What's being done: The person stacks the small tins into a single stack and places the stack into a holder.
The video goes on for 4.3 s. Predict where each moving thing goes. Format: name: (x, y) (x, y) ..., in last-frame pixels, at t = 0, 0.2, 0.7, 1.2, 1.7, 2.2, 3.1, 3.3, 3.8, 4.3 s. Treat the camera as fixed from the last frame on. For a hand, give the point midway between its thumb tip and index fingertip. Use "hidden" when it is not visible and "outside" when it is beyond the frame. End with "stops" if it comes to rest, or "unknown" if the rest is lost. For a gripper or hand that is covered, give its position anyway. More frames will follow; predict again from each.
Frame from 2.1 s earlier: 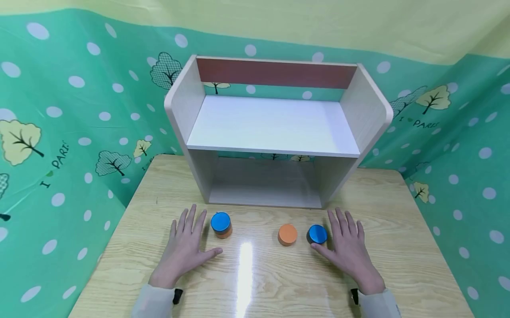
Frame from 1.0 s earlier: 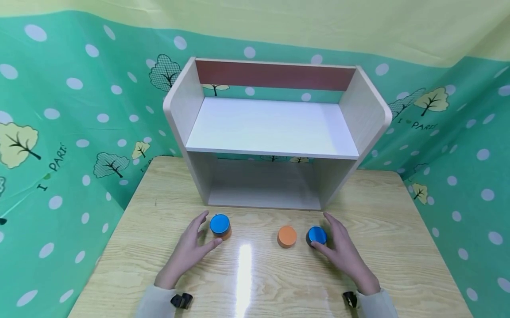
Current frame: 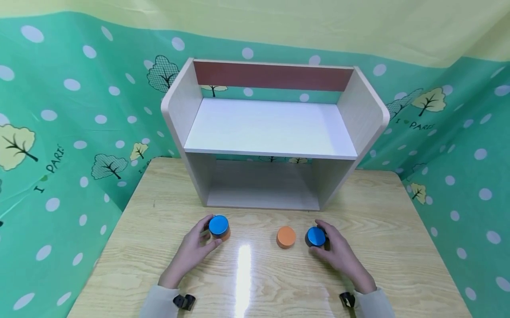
blue round tin: (316, 237) (316, 237) (316, 236) (313, 234) (299, 228) (288, 227) (269, 220) (264, 218) (250, 214) (234, 215)
right hand: (312, 235) (311, 237) (313, 237) (310, 233) (297, 227) (285, 226) (266, 219) (261, 217) (246, 213) (227, 214)

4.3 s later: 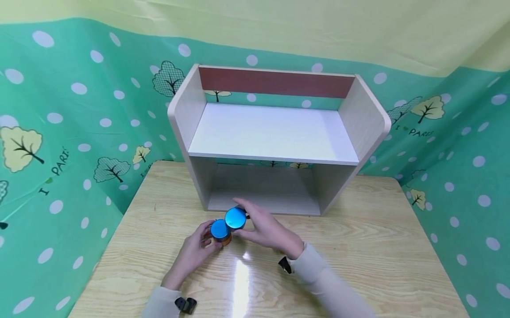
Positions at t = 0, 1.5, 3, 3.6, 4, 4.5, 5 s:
blue round tin: (236, 219) (218, 226) stops
right hand: (229, 217) (212, 223) (243, 216) (267, 220) (279, 224) (284, 232) (284, 238)

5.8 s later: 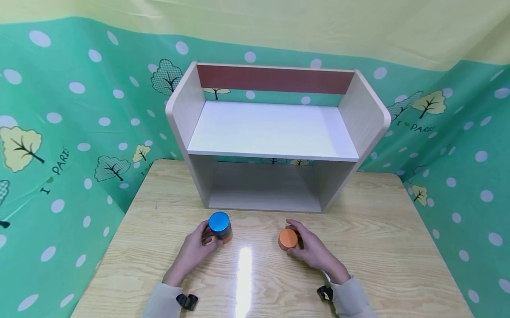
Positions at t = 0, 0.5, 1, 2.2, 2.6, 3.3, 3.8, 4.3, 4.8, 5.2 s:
orange round tin: (288, 238) (288, 238) (288, 237) (283, 232) (280, 230) (271, 220) (263, 216) (254, 213) (242, 212) (235, 214)
right hand: (285, 237) (286, 237) (285, 236) (280, 229) (277, 227) (268, 218) (260, 214) (250, 212) (239, 211) (230, 211)

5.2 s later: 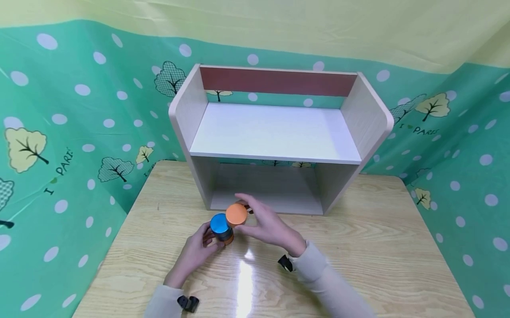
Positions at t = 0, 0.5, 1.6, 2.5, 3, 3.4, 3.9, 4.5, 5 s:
orange round tin: (237, 216) (227, 216) (219, 220) stops
right hand: (231, 213) (222, 214) (212, 217) (215, 218) (224, 222) (224, 226) (222, 229) stops

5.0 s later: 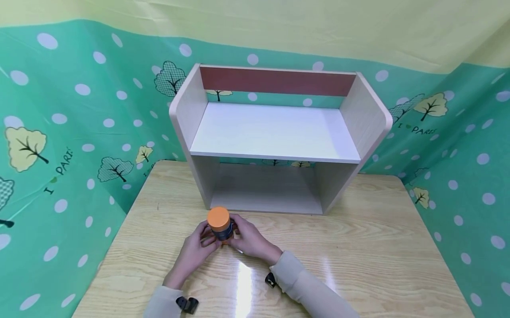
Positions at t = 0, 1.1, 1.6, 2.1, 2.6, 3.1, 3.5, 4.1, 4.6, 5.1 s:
orange round tin: (226, 240) (227, 241) (234, 241) (242, 241) (252, 240) (262, 239) (265, 237) (268, 233) (269, 229) (269, 224)
blue round tin: (224, 235) (226, 236) (233, 235) (242, 235) (252, 234) (262, 233) (266, 230) (269, 226) (270, 222) (270, 216)
blue round tin: (222, 230) (224, 231) (231, 229) (241, 230) (252, 229) (263, 227) (267, 225) (269, 220) (270, 215) (271, 209)
orange round tin: (218, 218) (222, 219) (229, 218) (240, 217) (252, 217) (264, 215) (269, 211) (272, 206) (273, 200) (274, 193)
left hand: (213, 233) (215, 234) (222, 232) (231, 232) (242, 230) (254, 229) (259, 227) (261, 222) (262, 218) (261, 212)
right hand: (220, 230) (223, 230) (229, 229) (239, 229) (250, 229) (261, 228) (268, 226) (270, 222) (271, 218) (272, 213)

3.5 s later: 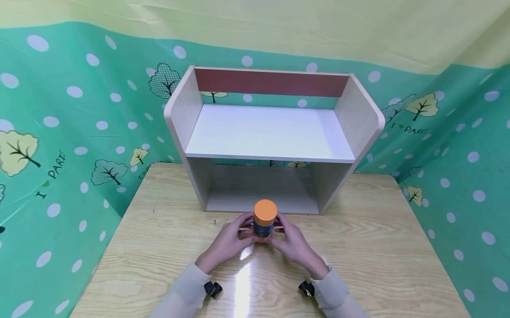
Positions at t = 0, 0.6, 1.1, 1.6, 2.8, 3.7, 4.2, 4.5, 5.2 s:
orange round tin: (262, 238) (264, 234) (265, 230) (266, 225) (268, 210) (270, 197) (272, 187) (274, 176) (274, 157)
blue round tin: (263, 231) (265, 227) (266, 222) (267, 217) (269, 201) (272, 188) (274, 175) (275, 165) (275, 144)
blue round tin: (264, 225) (266, 221) (267, 216) (267, 210) (269, 192) (274, 178) (275, 164) (278, 152) (277, 129)
orange round tin: (265, 212) (268, 207) (269, 201) (270, 194) (271, 174) (276, 157) (279, 140) (282, 127) (281, 102)
left hand: (255, 228) (258, 223) (258, 219) (258, 213) (259, 198) (262, 184) (263, 172) (264, 162) (265, 140)
right hand: (264, 227) (267, 223) (268, 219) (269, 214) (271, 198) (276, 185) (278, 173) (279, 162) (279, 140)

